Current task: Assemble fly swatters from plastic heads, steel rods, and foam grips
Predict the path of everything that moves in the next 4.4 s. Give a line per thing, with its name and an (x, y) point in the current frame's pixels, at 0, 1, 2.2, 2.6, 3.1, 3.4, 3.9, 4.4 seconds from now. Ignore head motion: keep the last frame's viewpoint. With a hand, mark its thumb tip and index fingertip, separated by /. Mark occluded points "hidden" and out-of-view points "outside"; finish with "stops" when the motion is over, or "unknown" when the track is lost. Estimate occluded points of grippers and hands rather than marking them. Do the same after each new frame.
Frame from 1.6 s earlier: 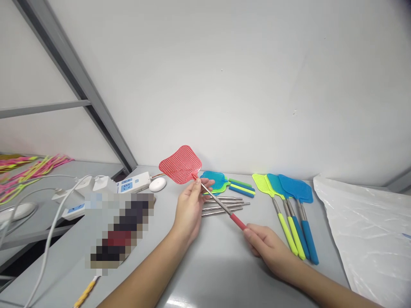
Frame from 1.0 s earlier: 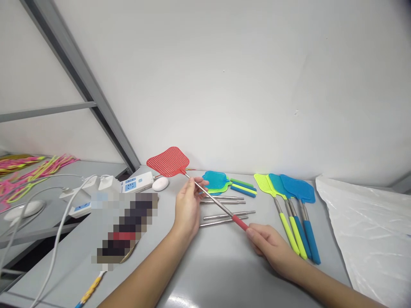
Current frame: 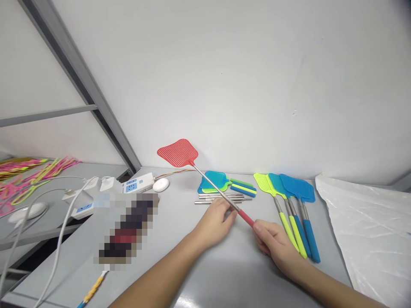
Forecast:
steel rod: (220, 203) (219, 205) (221, 206) (226, 205) (227, 207) (227, 209) (227, 209) (223, 203)
left hand: (236, 212)/(239, 213) (236, 211)/(242, 219) (223, 205)/(226, 205) (229, 204)/(229, 208) (230, 212)/(235, 210) (228, 210)/(231, 210) (228, 210)/(231, 208) (223, 204)/(227, 202)

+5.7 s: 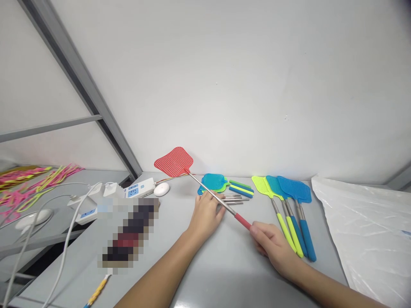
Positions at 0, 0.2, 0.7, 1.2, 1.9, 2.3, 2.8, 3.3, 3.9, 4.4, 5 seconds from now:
red fly swatter: (212, 193) (211, 193) (210, 195) (203, 193) (197, 190) (204, 189) (205, 189) (187, 183) (191, 189) (192, 188) (180, 185)
left hand: (223, 206)/(227, 200) (218, 198)/(222, 191) (199, 183)/(207, 188) (189, 178)/(195, 184) (179, 176)/(186, 181) (201, 185)/(210, 187) (189, 180)/(199, 183) (173, 173)/(181, 179) (216, 192)/(223, 199) (215, 190)/(224, 194) (209, 187)/(218, 190)
right hand: (251, 226)/(263, 248) (250, 228)/(263, 247) (250, 228)/(265, 246) (253, 225)/(252, 238) (260, 220)/(265, 236) (260, 215)/(256, 217) (266, 212)/(265, 218) (267, 211)/(264, 214) (264, 213)/(258, 214) (265, 210)/(263, 213) (270, 208)/(268, 210)

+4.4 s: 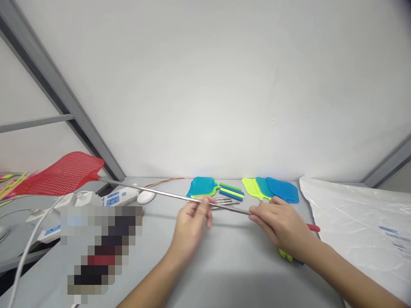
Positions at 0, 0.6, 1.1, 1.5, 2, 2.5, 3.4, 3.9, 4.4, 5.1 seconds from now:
red fly swatter: (177, 196) (163, 194) (164, 191) (159, 194) (157, 195) (145, 183) (153, 189) (148, 190) (156, 200) (165, 200)
left hand: (202, 197)/(212, 201) (195, 194)/(206, 197) (185, 189)/(197, 193) (198, 194)/(209, 198) (202, 193)/(212, 197) (167, 179)/(177, 182) (189, 185)/(196, 185) (194, 187)/(200, 186) (216, 197)/(223, 200) (222, 201)/(231, 204)
right hand: (255, 217)/(253, 219) (260, 213)/(258, 216) (260, 209)/(259, 210) (258, 209)/(259, 211) (261, 206)/(262, 207) (276, 190)/(277, 192) (266, 186)/(261, 186) (272, 191)/(265, 190) (262, 202)/(259, 202) (254, 212)/(253, 210)

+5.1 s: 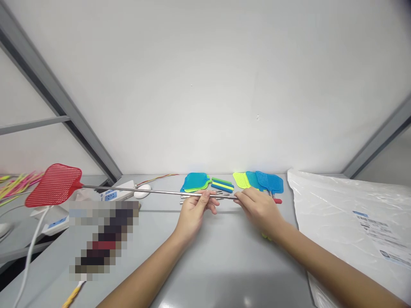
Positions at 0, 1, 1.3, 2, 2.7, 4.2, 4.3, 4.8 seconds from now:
red fly swatter: (157, 192) (161, 190) (168, 188) (190, 193) (206, 187) (184, 197) (187, 197) (204, 225)
left hand: (208, 191)/(217, 195) (201, 189)/(206, 200) (185, 183)/(197, 186) (200, 190)/(205, 200) (159, 180)/(175, 180) (172, 184)/(189, 182) (175, 184)/(192, 183) (209, 204)/(206, 216)
right hand: (237, 200)/(237, 199) (247, 195)/(244, 194) (253, 192)/(251, 191) (247, 194)/(244, 194) (253, 191)/(252, 190) (227, 227)/(228, 221) (224, 229)/(223, 225) (212, 264)/(212, 270)

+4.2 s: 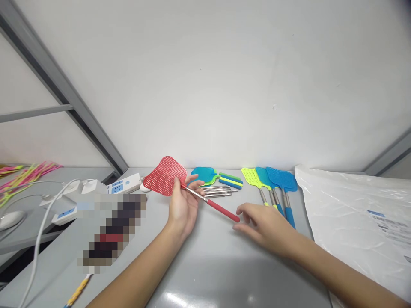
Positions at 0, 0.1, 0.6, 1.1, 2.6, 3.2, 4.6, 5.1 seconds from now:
red fly swatter: (191, 192) (195, 192) (214, 223) (219, 216) (276, 194) (279, 197) (275, 199) (275, 199)
steel rod: (210, 198) (210, 198) (210, 198) (210, 198) (210, 198) (210, 198) (212, 208) (213, 209)
left hand: (179, 177)/(197, 176) (182, 178)/(200, 177) (219, 201)/(216, 214) (213, 193)/(224, 197) (274, 184)/(267, 189) (270, 185)/(270, 188) (216, 211)/(210, 210) (215, 210)/(211, 212)
right hand: (238, 225)/(239, 219) (235, 228)/(233, 223) (224, 265)/(222, 271) (224, 245)/(233, 245) (277, 204)/(285, 214) (279, 202)/(286, 209) (228, 207)/(228, 209) (221, 214)/(221, 211)

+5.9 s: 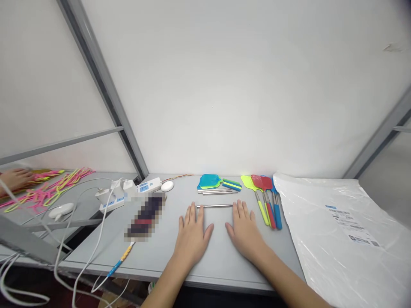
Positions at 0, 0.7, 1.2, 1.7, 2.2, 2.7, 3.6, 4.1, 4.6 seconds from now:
steel rod: (215, 206) (215, 206) (215, 206) (215, 206) (215, 206) (218, 206) (207, 194) (209, 196) (214, 198)
blue foam grip: (231, 187) (231, 187) (231, 187) (231, 187) (237, 215) (237, 220) (240, 216) (236, 220) (240, 219)
left hand: (209, 224)/(201, 206) (209, 225)/(202, 207) (213, 220)/(208, 204) (212, 221)/(207, 205) (211, 221)/(207, 206) (220, 209)/(220, 204) (206, 183)/(207, 181) (201, 187)/(201, 187) (206, 190)/(207, 189)
right hand: (229, 222)/(234, 203) (234, 217)/(237, 207) (233, 189)/(234, 184) (235, 188)/(236, 183) (243, 215)/(244, 214) (243, 224)/(244, 223) stops

